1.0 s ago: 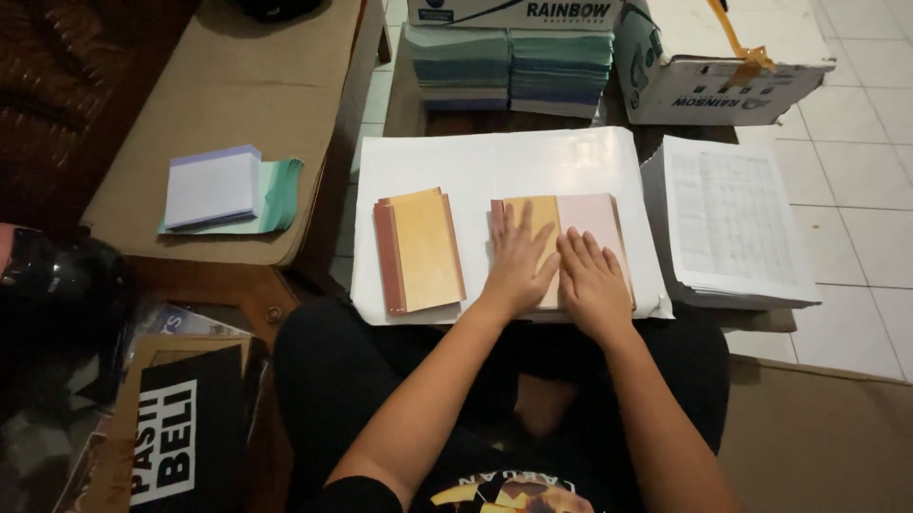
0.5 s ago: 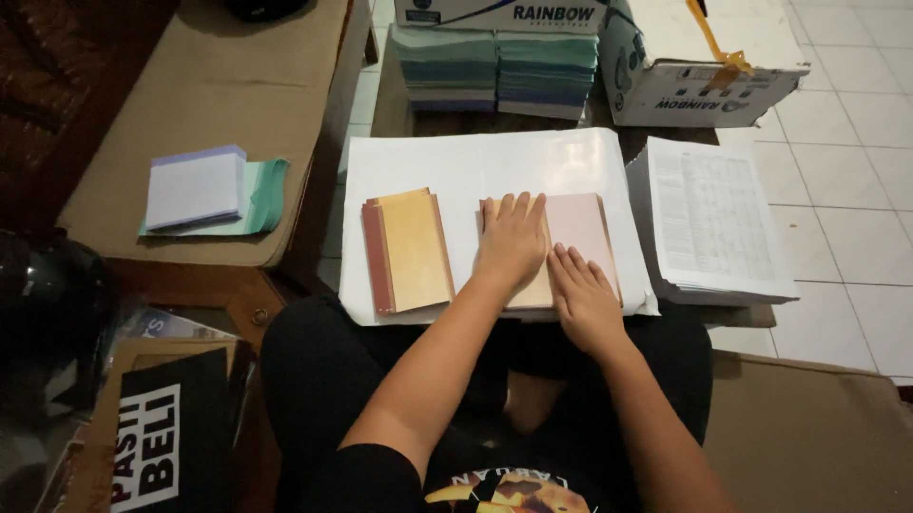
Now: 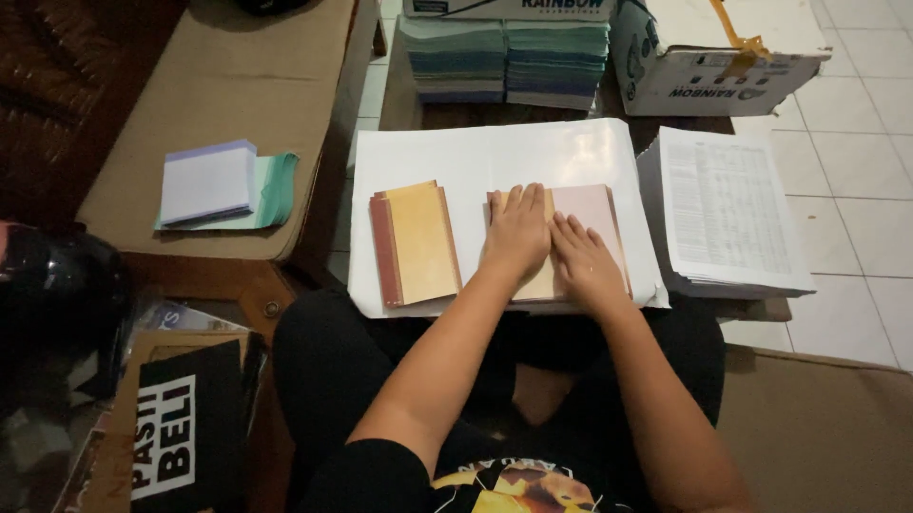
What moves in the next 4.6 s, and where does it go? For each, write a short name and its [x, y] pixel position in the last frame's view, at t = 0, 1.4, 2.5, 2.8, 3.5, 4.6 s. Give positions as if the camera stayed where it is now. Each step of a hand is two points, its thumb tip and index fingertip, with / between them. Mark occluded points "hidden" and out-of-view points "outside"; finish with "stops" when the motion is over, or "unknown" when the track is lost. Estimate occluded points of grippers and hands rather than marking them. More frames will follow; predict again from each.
left hand: [541, 221]/[540, 190] [545, 213]/[541, 186] [547, 222]/[555, 197] [541, 365]/[532, 355] [499, 315]/[485, 315] [453, 336]/[433, 331]

